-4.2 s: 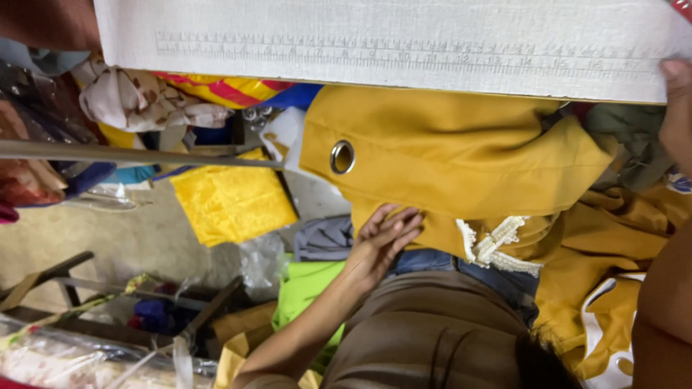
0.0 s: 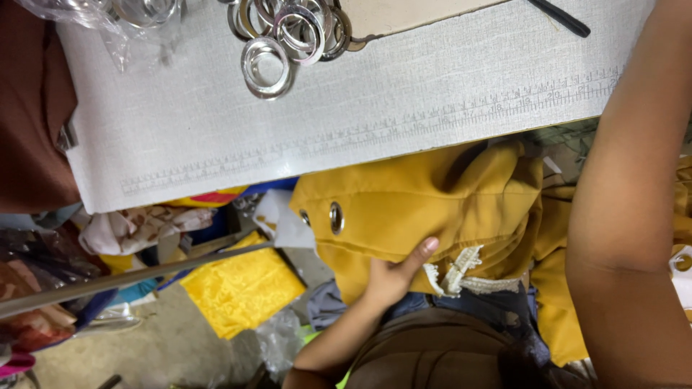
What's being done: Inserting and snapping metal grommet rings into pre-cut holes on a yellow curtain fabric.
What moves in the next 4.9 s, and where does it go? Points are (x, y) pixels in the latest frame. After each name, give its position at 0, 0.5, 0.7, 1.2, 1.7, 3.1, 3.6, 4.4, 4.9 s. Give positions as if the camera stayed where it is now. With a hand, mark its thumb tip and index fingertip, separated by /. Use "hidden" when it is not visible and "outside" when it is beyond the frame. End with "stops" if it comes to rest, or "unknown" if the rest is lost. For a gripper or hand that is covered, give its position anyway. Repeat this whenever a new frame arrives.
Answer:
mustard yellow curtain: (422, 211) (414, 227) (417, 214) (427, 219) (470, 223) (407, 217) (407, 215) (414, 213) (418, 214)
red thread snips: hidden hidden hidden (494, 229) (535, 312) (497, 226) (460, 230) (456, 227) (486, 237)
left hand: (436, 246)/(417, 209) (400, 305)/(405, 288) (402, 247)/(400, 224) (347, 237)/(351, 204) (318, 215)/(339, 193) (432, 220)/(415, 210) (438, 229)/(424, 215) (445, 226)/(435, 213) (447, 244)/(438, 229)

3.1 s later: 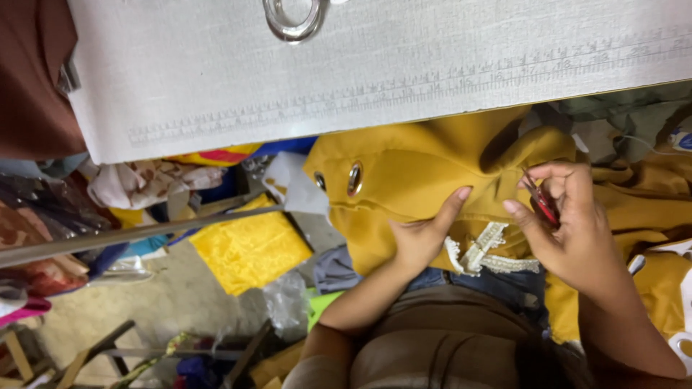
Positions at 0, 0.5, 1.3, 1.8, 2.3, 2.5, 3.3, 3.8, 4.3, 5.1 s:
mustard yellow curtain: (438, 184) (438, 182) (446, 181) (449, 182) (454, 184) (454, 185) (456, 183) stops
red thread snips: (541, 200) (499, 202) (493, 199) (524, 211) (527, 215) (528, 216) (530, 215) (542, 211) (549, 209) (528, 210)
left hand: (466, 189)/(447, 176) (472, 199)/(457, 183) (480, 197)/(469, 182) (479, 216)/(471, 199) (484, 218)/(473, 196) (480, 219)/(469, 199) (491, 218)/(479, 199) (496, 217)/(491, 195) (500, 217)/(499, 195) (497, 218)/(494, 190)
right hand: (512, 208)/(532, 181) (501, 209)/(495, 194) (512, 201)/(498, 189) (495, 204)/(500, 221) (490, 202)/(502, 227) (488, 202)/(495, 226) (494, 199)/(503, 227) (501, 209)/(495, 212) (509, 209)/(515, 217) (507, 224)/(546, 209)

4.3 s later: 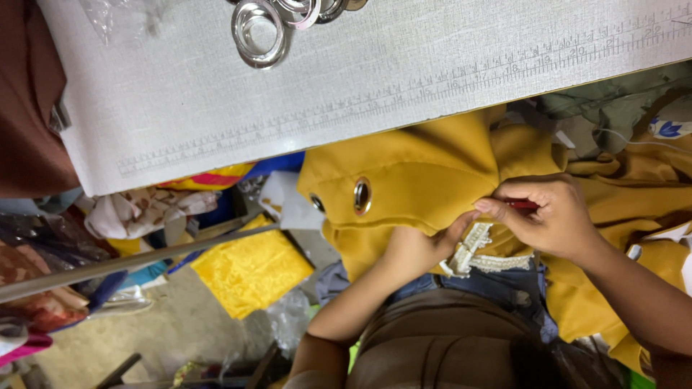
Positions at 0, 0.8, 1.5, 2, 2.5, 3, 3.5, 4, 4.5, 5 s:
red thread snips: (517, 204) (499, 207) (490, 208) (487, 202) (494, 205) (508, 208) (513, 210) (514, 210) (529, 206) (525, 208)
left hand: (472, 216)/(469, 195) (471, 217)/(467, 191) (471, 215)/(462, 194) (469, 213)/(464, 196) (475, 212)/(473, 202) (477, 210)/(472, 192) (477, 207)/(471, 189) (482, 208)/(477, 190) (463, 205)/(462, 183) (463, 205)/(460, 190)
right hand: (480, 207)/(487, 214) (481, 222)/(516, 205) (499, 190)/(516, 203) (480, 210)/(520, 202) (471, 213)/(513, 204) (476, 218)/(511, 207) (479, 219)/(505, 207) (478, 218)/(507, 212) (488, 210)/(518, 209) (490, 212)/(513, 213)

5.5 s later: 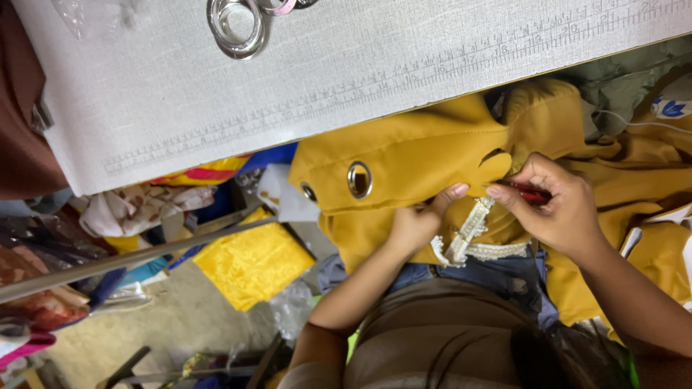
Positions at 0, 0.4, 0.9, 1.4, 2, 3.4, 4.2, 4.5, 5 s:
mustard yellow curtain: (435, 169) (440, 169) (443, 170) (444, 171) (443, 169) (410, 174) stops
red thread snips: (524, 193) (528, 195) (528, 199) (515, 194) (502, 202) (513, 161) (502, 166) (508, 161) (512, 170)
left hand: (462, 187)/(459, 175) (476, 191)/(472, 183) (484, 188)/(482, 183) (490, 187)/(483, 172) (473, 189)/(465, 169) (455, 199)/(445, 169) (460, 198)/(451, 170) (457, 196)/(446, 167) (466, 223)/(449, 201)
right hand: (492, 191)/(517, 201) (495, 191)/(524, 199) (502, 184)/(523, 194) (505, 185)/(520, 204) (515, 184)/(510, 199) (481, 186)/(485, 186) (468, 190)/(486, 186) (476, 190)/(479, 188) (495, 204)/(510, 202)

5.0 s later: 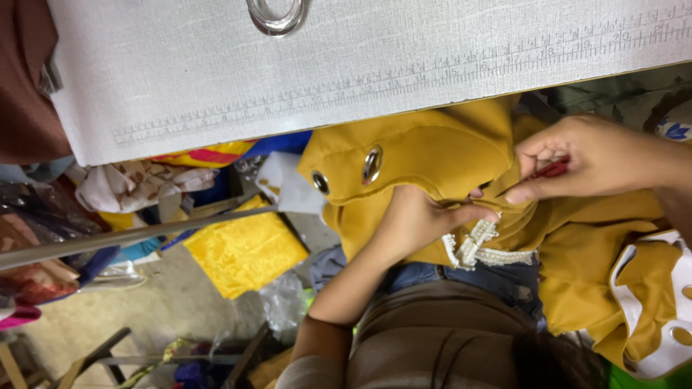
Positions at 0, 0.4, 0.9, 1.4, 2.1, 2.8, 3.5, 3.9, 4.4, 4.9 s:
mustard yellow curtain: (438, 168) (443, 183) (459, 186) (447, 185) (456, 175) (463, 166) (461, 173) (457, 175) (455, 170) (450, 174)
red thread snips: (543, 173) outside outside stops
silver grommet ring: outside outside (400, 67) (474, 165) (465, 175) (463, 189) (455, 165) (449, 144) (442, 136) (440, 129)
left hand: (495, 221)/(478, 198) (419, 171)/(434, 163) (436, 223)/(436, 184) (436, 190)/(429, 212) (447, 188)/(439, 154) (449, 183)/(446, 180) (453, 164)/(441, 154) (440, 158)/(428, 147) (436, 137)/(430, 131) (437, 130)/(433, 127)
right hand: (520, 206)/(536, 205) outside outside (506, 151)/(506, 142) (478, 156)/(484, 143) (461, 199)/(495, 194) (465, 174)/(489, 174) (448, 152)/(469, 147) (448, 139)/(468, 133) (445, 139)/(463, 135)

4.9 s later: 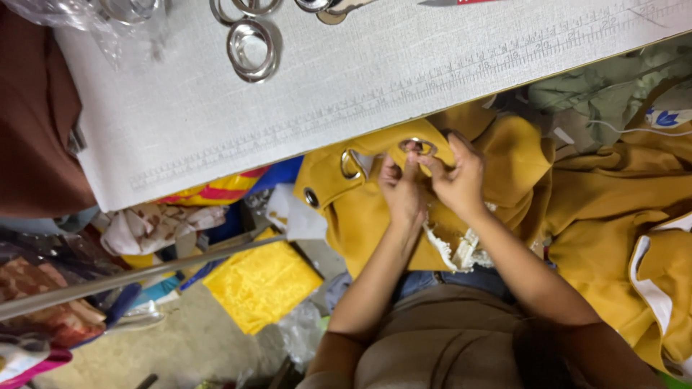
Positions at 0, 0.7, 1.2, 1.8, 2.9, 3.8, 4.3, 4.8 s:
mustard yellow curtain: (432, 186) (429, 189) (430, 189) (427, 185) (427, 186) (423, 184) (435, 183) (398, 200)
silver grommet ring: (417, 147) (442, 160) (423, 176) (426, 183) hidden (439, 187) (386, 200) (301, 225)
left hand: (415, 149)/(410, 146) (422, 189)/(412, 179) (409, 189)/(406, 186) (419, 188)/(409, 175) (441, 218)/(437, 209) (404, 181)/(431, 174) (314, 223)/(358, 170) (201, 257)/(213, 203)
right hand: (423, 155)/(439, 150) (438, 177)/(440, 177) (427, 186)/(437, 159) (440, 183)/(457, 181) (442, 204)/(452, 194) (431, 218)/(465, 175) (521, 189)/(542, 147) (529, 215)/(538, 179)

